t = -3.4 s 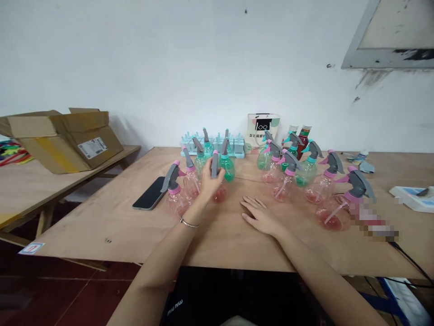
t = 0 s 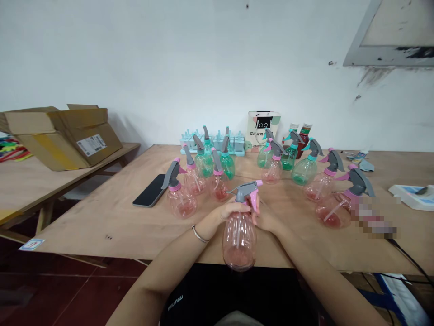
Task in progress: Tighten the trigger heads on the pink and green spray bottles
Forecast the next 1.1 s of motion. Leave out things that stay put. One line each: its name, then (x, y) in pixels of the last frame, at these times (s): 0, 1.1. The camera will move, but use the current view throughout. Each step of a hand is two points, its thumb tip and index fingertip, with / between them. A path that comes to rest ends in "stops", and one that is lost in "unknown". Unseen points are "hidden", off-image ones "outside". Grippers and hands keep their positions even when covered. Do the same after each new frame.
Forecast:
pink spray bottle: (239, 234) (229, 214)
left hand: (249, 211)/(260, 208) (244, 199)/(245, 196)
right hand: (245, 214)/(244, 218) (243, 213)/(239, 200)

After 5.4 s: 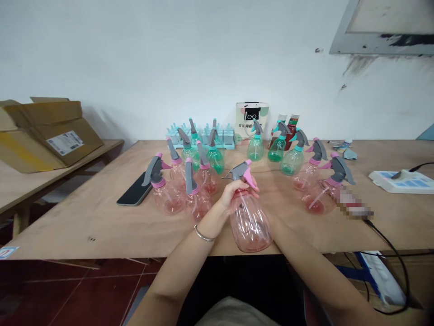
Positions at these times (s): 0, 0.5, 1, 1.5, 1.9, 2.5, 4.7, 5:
pink spray bottle: (249, 216) (249, 217) (250, 207) (242, 146) (239, 139) stops
green spray bottle: (255, 146) (255, 146) (255, 146) (255, 146) (255, 146) (257, 145) (254, 205) (255, 202)
left hand: (247, 186)/(255, 185) (249, 189)/(257, 185) (250, 186)/(254, 176) (244, 138)/(235, 130) (240, 133)/(234, 125) (259, 138)/(249, 129) (253, 181)/(254, 174) (251, 179)/(254, 171)

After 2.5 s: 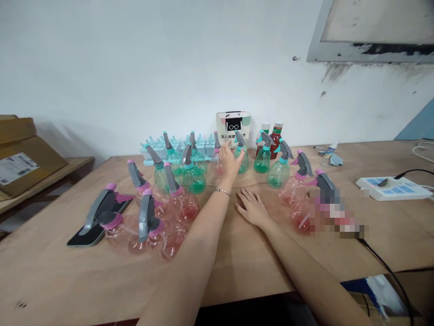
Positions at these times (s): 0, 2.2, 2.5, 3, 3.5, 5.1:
green spray bottle: (241, 158) (236, 235) (236, 231) (238, 236) hidden (222, 175)
left hand: (241, 149)/(231, 141) (229, 210)/(232, 199) (228, 207)/(232, 195) (232, 210)/(237, 199) unknown

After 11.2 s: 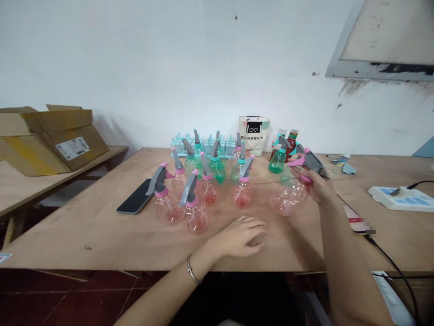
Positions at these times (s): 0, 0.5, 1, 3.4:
pink spray bottle: (292, 192) (288, 170) (278, 173) (260, 198)
left hand: (263, 248)/(269, 239) (245, 229)/(250, 225) (252, 201)/(231, 180) unknown
right hand: (300, 170)/(296, 160) (296, 139)/(296, 133) (285, 140)/(280, 140) (260, 156)/(251, 158)

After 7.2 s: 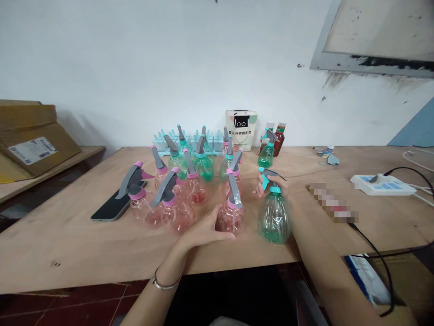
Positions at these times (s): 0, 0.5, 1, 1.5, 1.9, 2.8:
pink spray bottle: (230, 216) (230, 213) (57, 236) (102, 228) (115, 218) (114, 212)
green spray bottle: (274, 213) (272, 213) (268, 219) (255, 228) (256, 225) (229, 214)
left hand: (232, 238)/(229, 201) (239, 234)/(232, 199) (77, 253)/(59, 226) (119, 222)/(103, 218) (132, 222)/(115, 208) (214, 239)/(187, 212)
right hand: (267, 177)/(261, 181) (268, 178)/(262, 181) (261, 181)/(252, 181) (247, 189)/(239, 191) (252, 186)/(243, 188) (224, 194)/(221, 182)

